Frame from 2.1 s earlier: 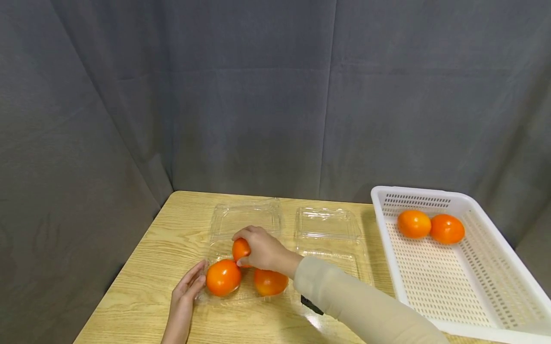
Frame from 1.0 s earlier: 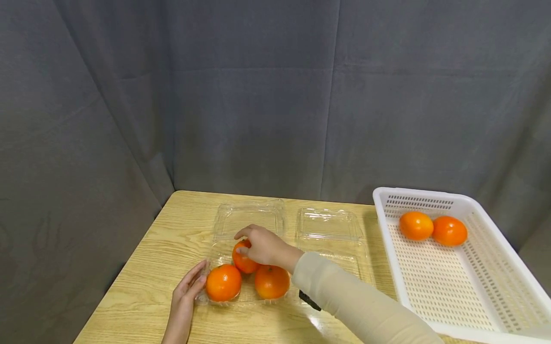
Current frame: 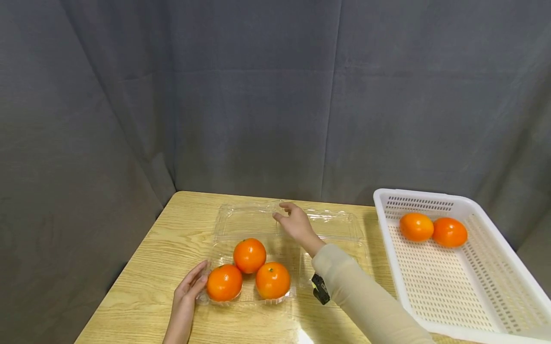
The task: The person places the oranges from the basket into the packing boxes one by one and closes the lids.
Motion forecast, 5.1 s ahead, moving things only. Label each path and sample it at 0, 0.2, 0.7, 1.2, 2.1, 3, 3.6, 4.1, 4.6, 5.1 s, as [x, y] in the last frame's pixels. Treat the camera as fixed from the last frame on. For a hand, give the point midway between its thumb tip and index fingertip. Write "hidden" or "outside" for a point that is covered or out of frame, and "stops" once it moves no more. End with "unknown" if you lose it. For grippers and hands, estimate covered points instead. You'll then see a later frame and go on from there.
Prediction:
large clear plastic clamshell box: [249, 257] [249, 257] [249, 256] [249, 254] [248, 253] [245, 266] stops
left hand: [213, 259] [212, 260] [213, 259] [213, 259] [213, 259] [206, 261] [197, 265] [200, 274] [206, 282] [209, 287]
right hand: [277, 207] [280, 206] [281, 209] [286, 207] [286, 208] [285, 257] [288, 284] [288, 289] [290, 288] [294, 288]

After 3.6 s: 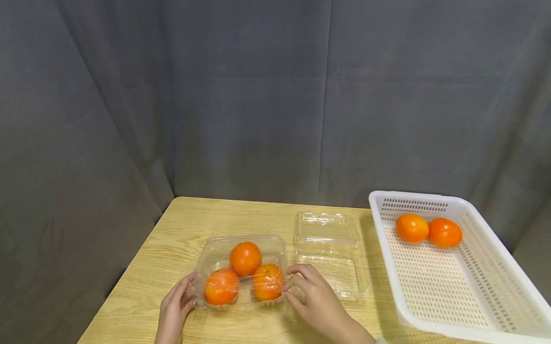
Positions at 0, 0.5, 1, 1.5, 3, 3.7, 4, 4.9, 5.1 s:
orange: [245, 259] [245, 259] [245, 259] [245, 259] [245, 259] [234, 255] [231, 252] stops
large clear plastic clamshell box: [242, 270] [242, 272] [243, 272] [242, 273] [243, 273] [232, 269] [228, 266] stops
left hand: [196, 268] [198, 277] [205, 285] [207, 290] [208, 294] [198, 288] [195, 283] [235, 290] [256, 293]
right hand: [285, 286] [285, 291] [287, 289] [291, 290] [283, 287] [271, 284] [266, 280] [285, 283] [295, 281]

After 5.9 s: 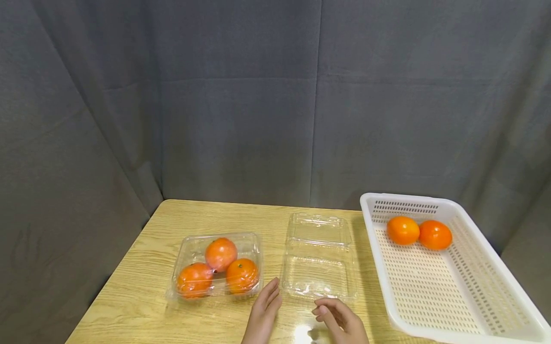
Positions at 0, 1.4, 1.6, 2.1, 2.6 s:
left hand: [280, 279] [288, 268] stops
right hand: [316, 295] [339, 256] [348, 244] [376, 217] unknown

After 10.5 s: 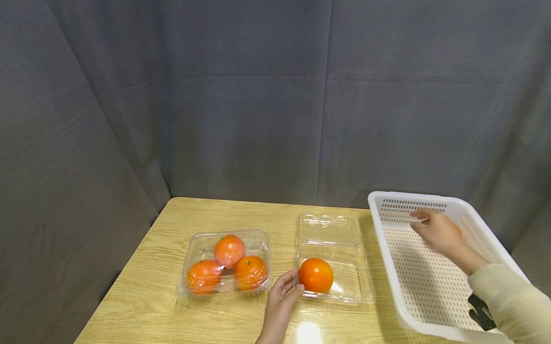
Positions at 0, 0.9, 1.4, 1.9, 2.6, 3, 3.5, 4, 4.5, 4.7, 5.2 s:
orange: [455, 230] [455, 230] [439, 234] [437, 235] [437, 237] [431, 235] [419, 228] [391, 229] [360, 248] [353, 258] [348, 276]
right hand: [404, 216] [435, 214] [431, 221] [428, 225] [428, 226] [423, 224] [408, 218] [381, 221] [351, 239] [344, 251] [337, 269]

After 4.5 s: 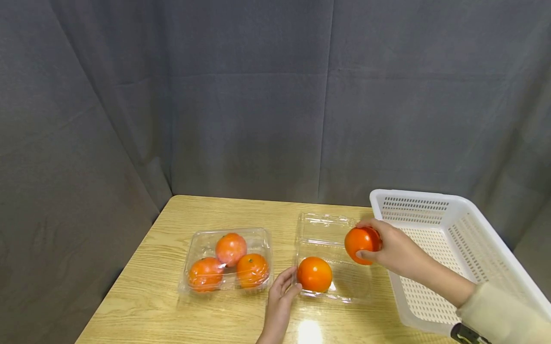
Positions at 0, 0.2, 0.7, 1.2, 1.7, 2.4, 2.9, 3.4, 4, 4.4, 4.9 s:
orange: [362, 246] [355, 256] [349, 274] [346, 278] stops
right hand: [352, 237] [346, 249] [339, 267] [335, 272] [333, 273] [341, 231] [344, 221] [342, 231] [347, 214] [352, 212] [361, 234]

